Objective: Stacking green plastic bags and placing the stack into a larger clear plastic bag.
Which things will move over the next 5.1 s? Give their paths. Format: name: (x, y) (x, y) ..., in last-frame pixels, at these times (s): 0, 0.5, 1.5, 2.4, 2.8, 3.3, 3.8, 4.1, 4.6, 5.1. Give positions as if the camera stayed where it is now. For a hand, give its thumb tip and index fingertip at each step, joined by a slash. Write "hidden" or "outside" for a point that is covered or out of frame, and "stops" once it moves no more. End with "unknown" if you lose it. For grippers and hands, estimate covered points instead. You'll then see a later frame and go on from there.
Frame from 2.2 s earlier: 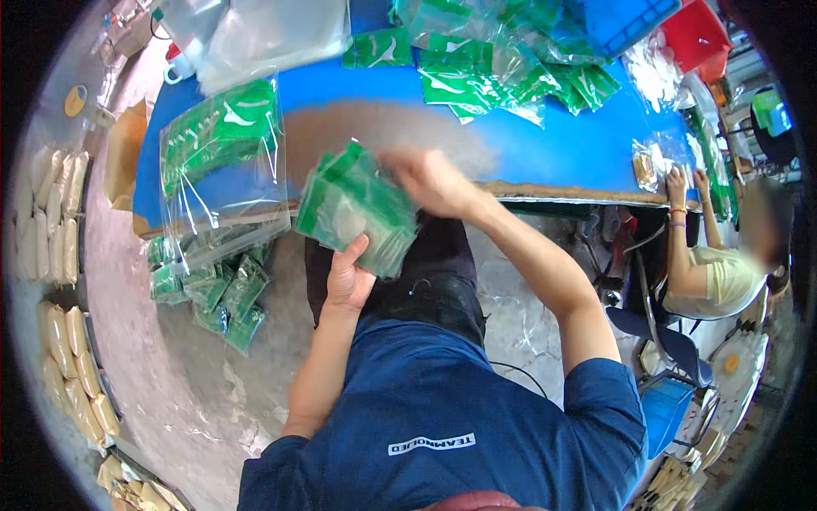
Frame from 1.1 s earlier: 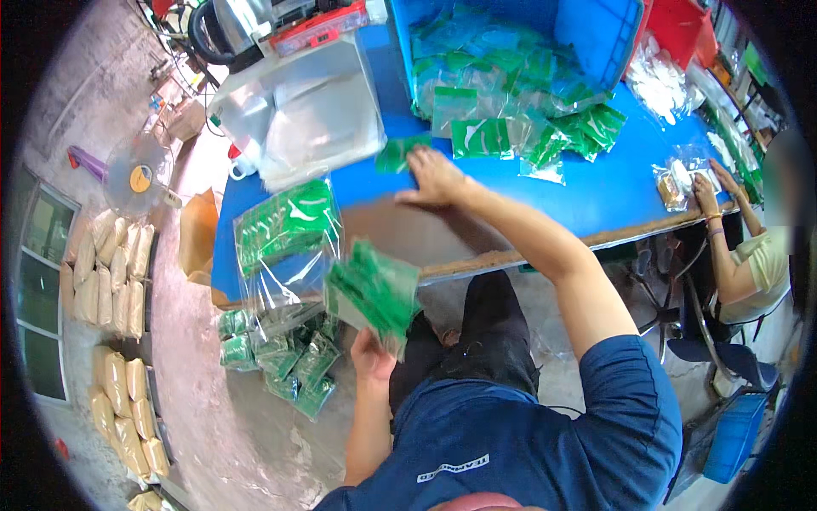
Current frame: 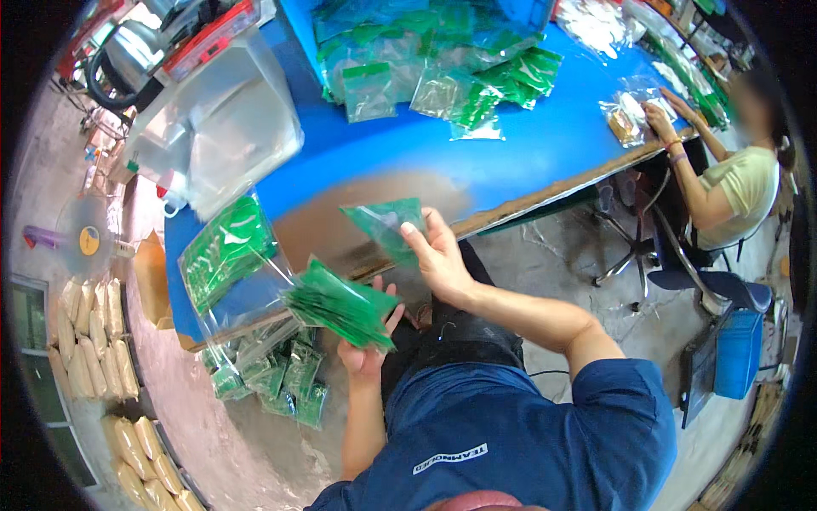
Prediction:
stack of green plastic bags: (341, 304) (348, 299) (357, 291) (366, 288) (363, 290) (353, 288) (339, 307) (334, 297) (344, 296) (343, 298)
small green-topped plastic bag: (477, 126) (480, 130) (473, 165) (450, 174) (440, 180) hidden hidden hidden hidden hidden
small green-topped plastic bag: (369, 92) (369, 92) (369, 92) (369, 92) (369, 92) (369, 92) (330, 187) (309, 241) hidden hidden
small bunch of green plastic bags: hidden hidden (426, 132) (426, 132) (426, 132) (426, 132) (426, 132) (426, 132) (427, 143) (434, 178)
left hand: (348, 324)/(362, 290) (336, 329)/(343, 305) (364, 316)/(356, 291) (371, 315)/(364, 290) (368, 315)/(363, 290) (370, 318)/(368, 288) (359, 333)/(341, 305) (349, 322)/(335, 298) (349, 334)/(345, 308) (345, 338)/(351, 310)
right hand: (401, 234)/(395, 228) (437, 132)/(461, 110) (405, 210)/(413, 181) (417, 212)/(426, 191) (461, 219)/(453, 207) (354, 291)/(348, 272) (362, 206)/(351, 187) (374, 236)/(350, 230) (399, 196)/(401, 140) (441, 195)/(421, 180)

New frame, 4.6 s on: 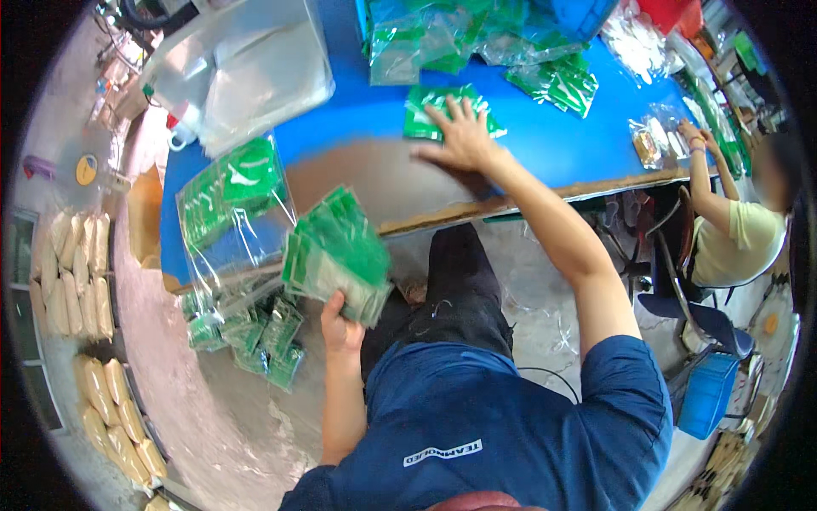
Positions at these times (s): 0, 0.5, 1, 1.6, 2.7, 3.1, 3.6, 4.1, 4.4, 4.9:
stack of green plastic bags: (337, 255) (336, 257) (342, 251) (362, 242) (368, 154) (376, 137) (378, 153) (373, 161) (371, 163) (369, 151)
small bunch of green plastic bags: (447, 115) (450, 149) (421, 139) (411, 160) hidden hidden hidden hidden hidden hidden
left hand: (338, 295)/(336, 269) (332, 299)/(341, 271) (345, 288)/(346, 262) (372, 270)/(368, 245) (388, 209)/(356, 159) (391, 184)/(369, 129) (379, 181)/(334, 126) (341, 182)/(325, 153) (325, 148)/(327, 134) (294, 112)/(337, 102)
right hand: (410, 161)/(422, 107) (457, 166)/(438, 147) (442, 175)/(448, 142) (433, 212)/(412, 195) (394, 205)/(398, 109) (385, 179)/(399, 113) (394, 191)/(415, 113) (395, 189)/(400, 135) (392, 193)/(396, 140) (383, 181)/(398, 118)

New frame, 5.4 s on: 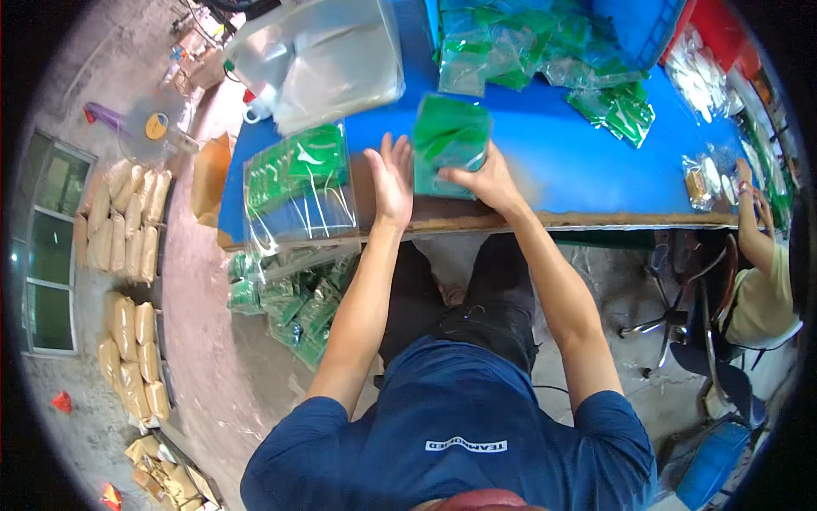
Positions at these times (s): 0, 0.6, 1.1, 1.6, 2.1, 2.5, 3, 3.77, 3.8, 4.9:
stack of green plastic bags: (449, 143) (449, 165) (439, 191) (448, 202) (433, 229) (421, 245) (370, 275) (402, 233) (394, 240) (419, 208)
large clear plastic bag holding green bags: (300, 189) (300, 189) (300, 189) (300, 189) (300, 189) (300, 189) (300, 191) (332, 187) (329, 189) (322, 196)
left hand: (378, 150)/(394, 139) (444, 207)/(410, 146) (440, 224)/(442, 174) (447, 241)/(432, 179) (379, 209)/(386, 188) (345, 237)/(311, 210) (279, 224)/(276, 219) (346, 205)/(343, 202) (344, 201)/(341, 198) (345, 191)/(341, 189)
right hand: (441, 177)/(456, 134) (455, 183)/(468, 141) (465, 139)/(457, 154) (441, 234)/(438, 150) (415, 241)/(420, 201) (431, 218)/(422, 212) (367, 252)/(363, 246) (405, 189)/(400, 190) (394, 197)/(389, 200) (404, 180)/(403, 190)

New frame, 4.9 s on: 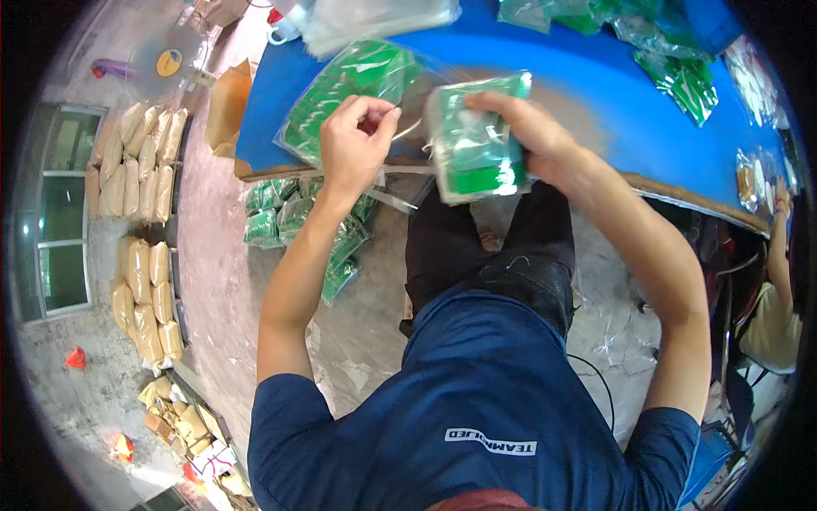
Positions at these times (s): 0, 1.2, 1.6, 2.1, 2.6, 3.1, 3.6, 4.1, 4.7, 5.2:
stack of green plastic bags: (479, 138) (415, 112) (368, 133) hidden hidden hidden hidden hidden hidden hidden
large clear plastic bag holding green bags: (364, 115) (397, 123) (398, 125) (436, 125) (440, 118) (449, 120) (456, 119) (459, 122) (471, 124) (465, 143)
left hand: (394, 110)/(389, 108) (410, 91)/(402, 76) (340, 101)/(344, 87) (386, 110)/(360, 90) (400, 102)/(383, 79) (414, 92)/(396, 67) (406, 89)/(395, 66) (415, 96)/(407, 66) (403, 68)/(406, 60) (402, 136)/(394, 88)
right hand: (466, 105)/(460, 117) (443, 75)/(405, 83) (394, 75)/(367, 86) (450, 87)/(460, 106) (475, 59)/(477, 71) (473, 61)/(481, 79) (496, 59)/(493, 71) (491, 67)/(491, 79) (481, 74)/(485, 90) (485, 131)/(482, 149)

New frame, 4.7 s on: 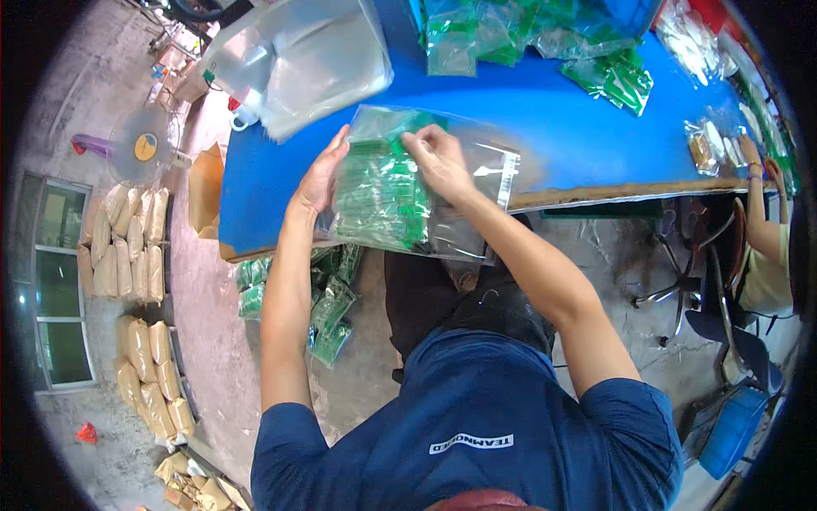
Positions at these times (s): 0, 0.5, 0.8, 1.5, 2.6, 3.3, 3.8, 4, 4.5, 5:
large clear plastic bag holding green bags: (415, 183) (411, 203) (414, 205) (408, 200) (391, 205) (389, 183) (399, 208) (391, 221) (374, 206) (328, 168)
loose heap of green plastic bags: (517, 32) (517, 32) (517, 32) (517, 32) (517, 32) (517, 32) (488, 20) (477, 27) (501, 37) (520, 72)
left hand: (343, 147)/(347, 135) (352, 211)/(340, 165) (349, 218)/(340, 169) (359, 153)/(349, 133) (388, 186)/(369, 139) (393, 201)/(387, 153) (400, 245)/(393, 189) (399, 261)/(390, 206) (378, 235)/(368, 190) (340, 192)/(327, 153)
right hand: (411, 137)/(419, 149) (423, 190)/(425, 206) (415, 209)/(422, 208) (432, 191)/(443, 158) (409, 273)/(408, 269) (538, 157)/(541, 130) outside outside (459, 2)/outside (494, 53)/(528, 27)

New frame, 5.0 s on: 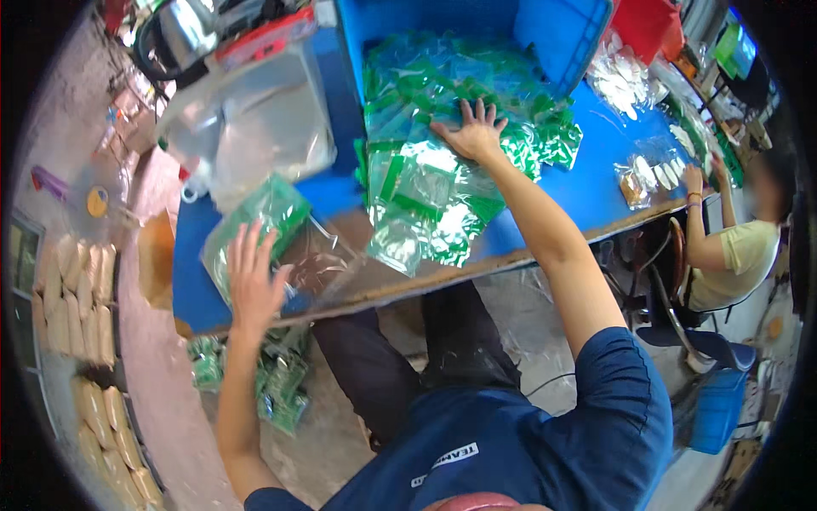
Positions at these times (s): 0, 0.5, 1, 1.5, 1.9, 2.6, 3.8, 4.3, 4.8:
stack of green plastic bags: hidden hidden (383, 292) (399, 297) (388, 303) (370, 321) (384, 319) (380, 305) (379, 310)
loose heap of green plastic bags: (453, 147) (439, 190) stops
left hand: (288, 276)/(274, 239) (397, 337)/(405, 327) (387, 316)/(390, 308) (415, 319)/(412, 308) (401, 319)/(396, 308) (383, 340)/(375, 321) (393, 339)/(376, 315) (388, 328)/(380, 307) (386, 335)/(380, 312)
right hand: (428, 126)/(461, 96) (438, 172)/(453, 138) (411, 297)/(400, 268) (440, 310)/(425, 280) (441, 311)/(422, 280) (432, 303)/(429, 257) (416, 218)/(417, 192) (397, 235)/(391, 206) (425, 227)/(428, 182)

